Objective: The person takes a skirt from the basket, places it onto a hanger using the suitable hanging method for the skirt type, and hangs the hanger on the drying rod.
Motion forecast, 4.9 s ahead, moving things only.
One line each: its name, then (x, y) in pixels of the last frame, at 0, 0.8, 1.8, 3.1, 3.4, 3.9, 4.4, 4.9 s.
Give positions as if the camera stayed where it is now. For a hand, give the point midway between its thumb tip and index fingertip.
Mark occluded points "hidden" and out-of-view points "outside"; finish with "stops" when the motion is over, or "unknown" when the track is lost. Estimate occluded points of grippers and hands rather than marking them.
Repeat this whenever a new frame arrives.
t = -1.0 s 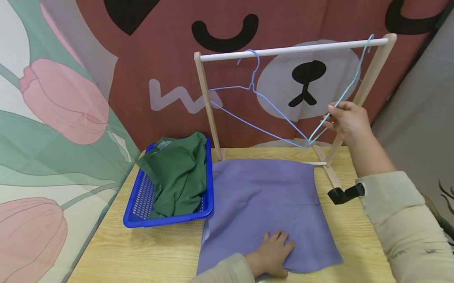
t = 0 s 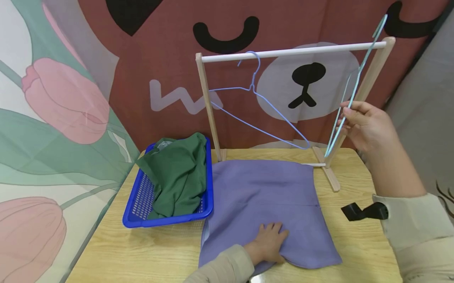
teal wire hanger: (356, 85) (355, 130) (348, 190) (342, 207) (341, 209) (340, 209) (334, 209) (327, 209)
purple skirt: (264, 208) (263, 206) (262, 204) (263, 201) (261, 200) (261, 194) (261, 190) (260, 188)
left hand: (288, 248) (288, 242) (285, 238) (281, 228) (276, 223) (267, 211) (262, 200) (262, 198)
right hand: (345, 106) (349, 167) (346, 226) (350, 242) (348, 243) (346, 244) (341, 246) (326, 245)

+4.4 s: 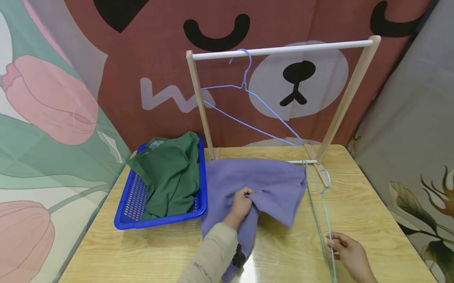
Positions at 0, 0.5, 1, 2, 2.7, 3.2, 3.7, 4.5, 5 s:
teal wire hanger: (325, 204) (319, 204) (317, 205) (314, 206) (312, 206) (305, 205) (293, 206) (286, 206) (283, 206)
purple skirt: (254, 187) (252, 186) (250, 186) (248, 192) (246, 194) (246, 199) (247, 199) (251, 203) (258, 217)
left hand: (256, 198) (256, 196) (264, 200) (266, 210) (268, 215) (274, 225) (275, 228) (276, 231) (276, 227)
right hand: (332, 240) (318, 239) (311, 237) (309, 240) (307, 239) (303, 240) (296, 243) (288, 240) (288, 241)

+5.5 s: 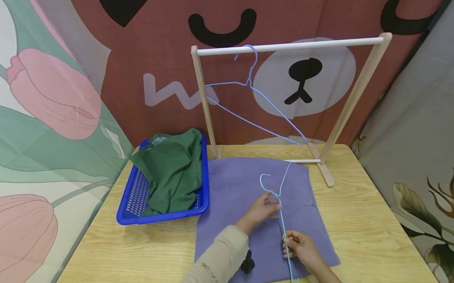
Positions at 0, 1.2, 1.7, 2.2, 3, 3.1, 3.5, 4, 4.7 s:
teal wire hanger: (280, 204) (279, 208) (279, 208) (278, 206) (269, 207) (269, 207) (264, 206) (260, 204) (255, 204)
purple skirt: (264, 225) (264, 225) (274, 228) (280, 230) (276, 231) (276, 231) (276, 230) (277, 226) (274, 226)
left hand: (281, 200) (280, 199) (280, 199) (279, 198) (270, 198) (270, 197) (265, 196) (261, 195) (256, 193)
right hand: (285, 240) (320, 212) (315, 209) (315, 207) (318, 207) (318, 207) (319, 208) (320, 208) (323, 210)

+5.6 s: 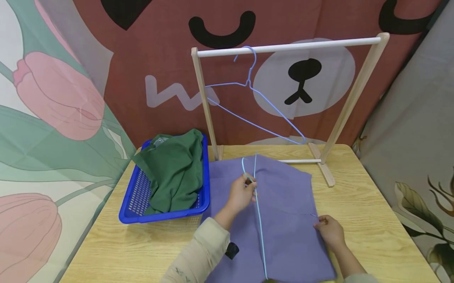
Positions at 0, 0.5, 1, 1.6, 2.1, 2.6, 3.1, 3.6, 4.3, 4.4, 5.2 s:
teal wire hanger: (257, 198) (260, 194) (260, 192) (262, 189) (268, 191) (285, 189) (301, 182) (314, 176) (336, 160) (337, 157) (344, 136)
purple skirt: (270, 222) (270, 220) (268, 218) (263, 216) (263, 215) (263, 216) (269, 214) (282, 213) (300, 203) (304, 198) (311, 183)
left hand: (258, 184) (262, 179) (262, 177) (266, 174) (271, 173) (256, 162) (228, 144) (218, 135) (208, 137) (205, 138) (191, 156)
right hand: (321, 223) (314, 226) (285, 226) (270, 234) (274, 234) (293, 232) (308, 227) (321, 219) (341, 199) (342, 196) (346, 170)

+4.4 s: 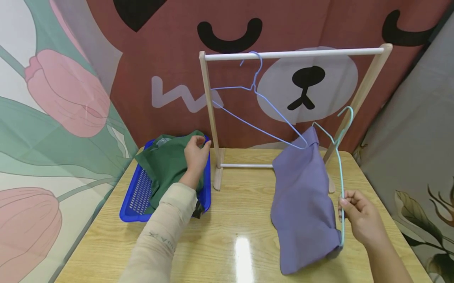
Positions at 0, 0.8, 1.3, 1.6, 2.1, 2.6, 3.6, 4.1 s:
teal wire hanger: (339, 162) (347, 142) (356, 127) (358, 120) (360, 110) (361, 98) (353, 89) (348, 95)
purple skirt: (305, 201) (313, 187) (317, 177) (319, 170) (318, 159) (318, 151) (316, 140) (313, 146)
left hand: (209, 140) (194, 156) (188, 169) (188, 178) (188, 186) (189, 193) (185, 197) (185, 199)
right hand: (343, 201) (348, 175) (355, 159) (358, 151) (356, 138) (356, 127) (342, 115) (337, 121)

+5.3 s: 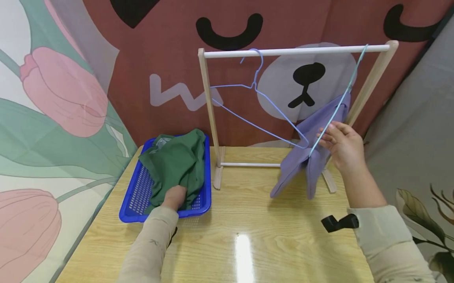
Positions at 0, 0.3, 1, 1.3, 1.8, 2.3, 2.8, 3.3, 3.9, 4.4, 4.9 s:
green skirt: (176, 169) (178, 169) (180, 168) (181, 168) (182, 170) (184, 170) (188, 170) (205, 176) (221, 177) (236, 181) (242, 192)
left hand: (185, 196) (184, 195) (177, 187) (177, 185) (179, 183) (180, 177) (183, 171) (193, 165) (209, 167) (222, 176) (236, 188)
right hand: (332, 124) (328, 131) (313, 158) (307, 166) (298, 173) (287, 180) (280, 186) (279, 187) (277, 187) (273, 188) (270, 188)

